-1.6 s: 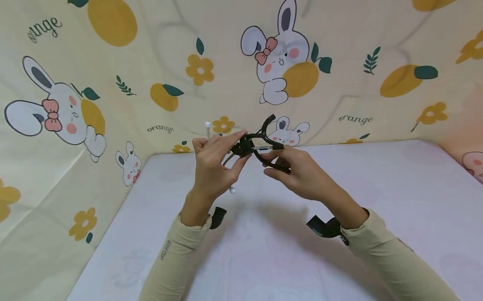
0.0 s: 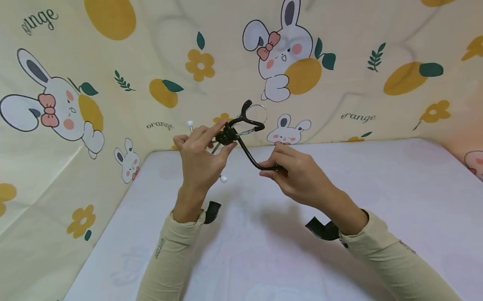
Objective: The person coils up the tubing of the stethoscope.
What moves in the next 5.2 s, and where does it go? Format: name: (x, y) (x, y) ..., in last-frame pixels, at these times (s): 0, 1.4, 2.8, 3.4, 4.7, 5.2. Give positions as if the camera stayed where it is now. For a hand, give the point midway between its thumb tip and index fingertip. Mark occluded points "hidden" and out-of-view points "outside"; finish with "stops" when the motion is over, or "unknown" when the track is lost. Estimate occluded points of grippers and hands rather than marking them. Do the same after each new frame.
black stethoscope: (228, 135) (271, 165) (255, 144) (243, 136) (261, 150) (243, 140)
left hand: (236, 132) (277, 164) (262, 145) (248, 135) (270, 149) (250, 137)
right hand: (266, 173) (291, 147) (290, 145) (279, 162) (272, 159) (272, 161)

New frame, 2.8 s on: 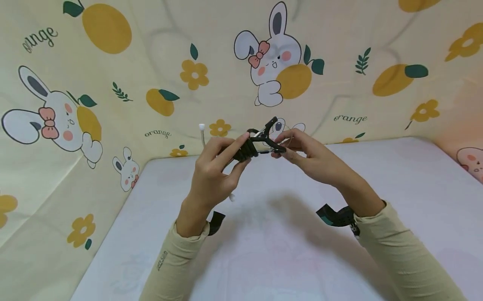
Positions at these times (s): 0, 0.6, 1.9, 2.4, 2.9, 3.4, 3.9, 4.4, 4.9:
black stethoscope: (248, 148) (236, 141) (254, 154) (236, 145) (246, 148) (251, 148) (252, 147) (267, 151) (240, 141)
left hand: (254, 148) (241, 139) (262, 152) (243, 141) (253, 146) (258, 146) (257, 145) (264, 149) (244, 139)
right hand: (282, 148) (271, 165) (266, 162) (265, 163) (273, 159) (276, 158) (279, 156) (284, 150) (278, 148)

